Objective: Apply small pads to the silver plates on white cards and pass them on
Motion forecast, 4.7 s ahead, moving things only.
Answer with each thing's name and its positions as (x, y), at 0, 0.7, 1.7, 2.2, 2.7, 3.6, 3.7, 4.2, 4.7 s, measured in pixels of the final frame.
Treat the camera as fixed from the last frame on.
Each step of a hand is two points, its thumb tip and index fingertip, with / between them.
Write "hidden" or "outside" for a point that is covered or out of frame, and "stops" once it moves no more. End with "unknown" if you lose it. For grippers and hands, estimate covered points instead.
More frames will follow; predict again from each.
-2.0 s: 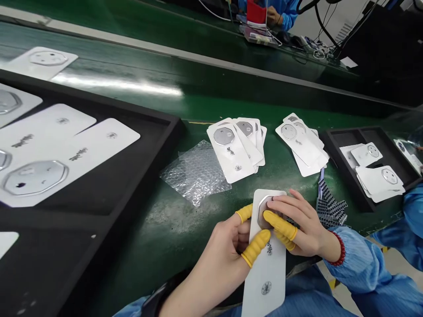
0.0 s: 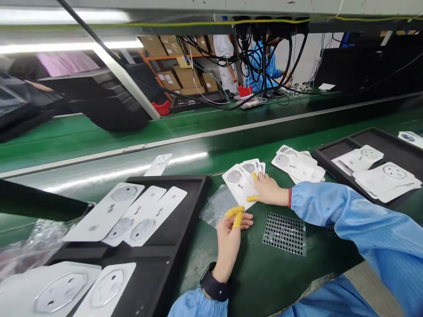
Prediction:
white card with silver plate: (241, 187) (231, 211) (263, 247) (263, 247) (262, 241) (264, 250) (262, 251) (236, 231) (257, 251)
clear sheet of small black pads: (285, 233) (282, 231) (269, 219) (271, 223) (273, 219) (278, 212) (278, 212) (276, 226) (272, 228)
left hand: (247, 212)/(244, 211) (238, 210)/(214, 194) (272, 231)/(274, 233) (260, 228)/(260, 228) (265, 230)/(256, 212) (272, 238)/(266, 220) (271, 238)/(264, 220) (241, 221)/(228, 203) (269, 226)/(270, 233)
right hand: (250, 199)/(252, 180) (278, 234)/(277, 215) (273, 229)/(268, 226) (281, 230)/(275, 231) (273, 223)/(267, 223) (280, 241)/(268, 236) (280, 242)/(267, 239) (282, 221)/(278, 205) (278, 224)/(272, 218)

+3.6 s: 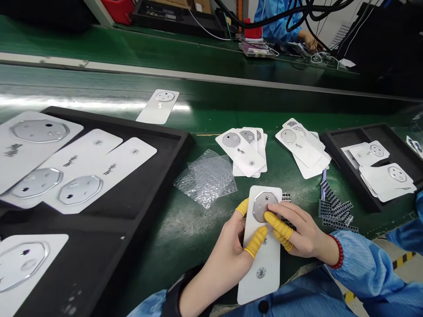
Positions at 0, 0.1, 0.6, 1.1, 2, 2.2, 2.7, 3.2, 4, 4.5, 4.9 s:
white card with silver plate: (262, 242) (259, 243) (225, 211) (250, 238) (250, 238) (225, 210) (259, 240) (258, 250) (261, 249) (261, 252) (258, 249)
clear sheet of small black pads: (286, 199) (286, 199) (272, 210) (269, 213) (260, 215) (266, 212) (283, 188) stops
left hand: (274, 231)/(264, 204) (273, 230)/(262, 204) (234, 202)/(216, 176) (268, 212)/(266, 218) (258, 212)/(255, 214) (234, 197)/(216, 177) (260, 227)/(245, 186) (267, 237)/(263, 204) (268, 237)/(263, 210) (267, 219)/(249, 192) (262, 212)/(251, 193)
right hand: (279, 231)/(266, 224) (278, 231)/(264, 226) (279, 206)/(278, 189) (278, 210)/(273, 204) (280, 221)/(269, 218) (283, 217)/(277, 215) (266, 216)/(258, 216) (271, 228)/(262, 224) (267, 230)/(256, 220) (274, 229)/(259, 216) (282, 226)/(265, 216)

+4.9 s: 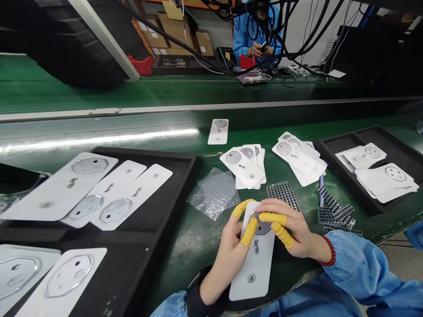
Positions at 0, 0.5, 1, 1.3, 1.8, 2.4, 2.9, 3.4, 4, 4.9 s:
white card with silver plate: (255, 249) (253, 252) (256, 251) (257, 244) (258, 248) (257, 252) (258, 249) (260, 252) (260, 244) (268, 255)
left hand: (259, 219)/(252, 203) (253, 213)/(250, 199) (256, 215)/(254, 201) (256, 221)/(255, 201) (255, 213)/(255, 201) (255, 214)/(257, 202) (253, 215)/(255, 203) (256, 220)/(266, 215) (256, 230)/(267, 215) (260, 234)/(271, 225)
right hand: (276, 229)/(260, 220) (283, 225)/(269, 215) (267, 232)/(262, 224) (267, 228)/(262, 226) (268, 222)/(263, 219) (276, 219)/(273, 218) (280, 211)/(270, 212) (263, 222)/(261, 222) (260, 222)/(267, 212) (261, 234)/(270, 210)

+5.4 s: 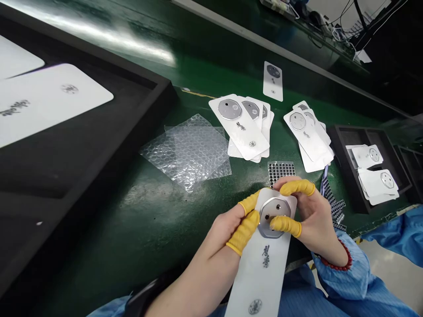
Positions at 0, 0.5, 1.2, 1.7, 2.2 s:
white card with silver plate: (265, 256) (265, 257) (258, 236) (419, 192) (419, 192)
white card with silver plate: (273, 81) (273, 81) (273, 81) (273, 81) (340, 55)
left hand: (279, 215)/(283, 215) (272, 219)/(281, 212) (251, 196)/(250, 191) unknown
right hand: (269, 224)/(280, 196) (277, 249)/(266, 226) (279, 207)/(273, 177) (396, 134)/(392, 131) (283, 78)/(288, 81)

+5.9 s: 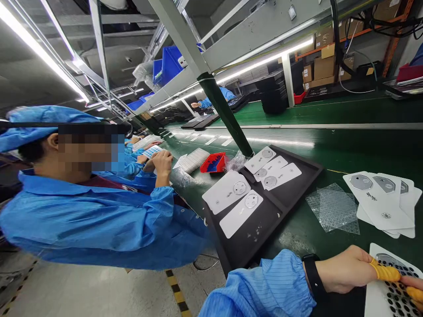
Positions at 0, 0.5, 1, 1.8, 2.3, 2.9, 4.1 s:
white card with silver plate: (389, 289) (389, 289) (389, 289) (401, 284) (391, 285) (394, 278) (382, 271)
clear sheet of small black pads: (401, 286) (408, 300) (413, 300) outside outside stops
left hand: (402, 284)/(388, 289) (417, 290)/(406, 301) (419, 304)/(411, 304) (402, 280)/(388, 245) (394, 285)/(391, 258) (394, 286)/(394, 249) (392, 250)/(360, 220)

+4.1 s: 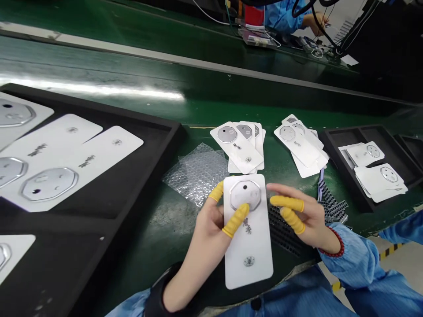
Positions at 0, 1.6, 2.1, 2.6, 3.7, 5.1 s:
white card with silver plate: (248, 229) hidden hidden (256, 235) (260, 254) (268, 225)

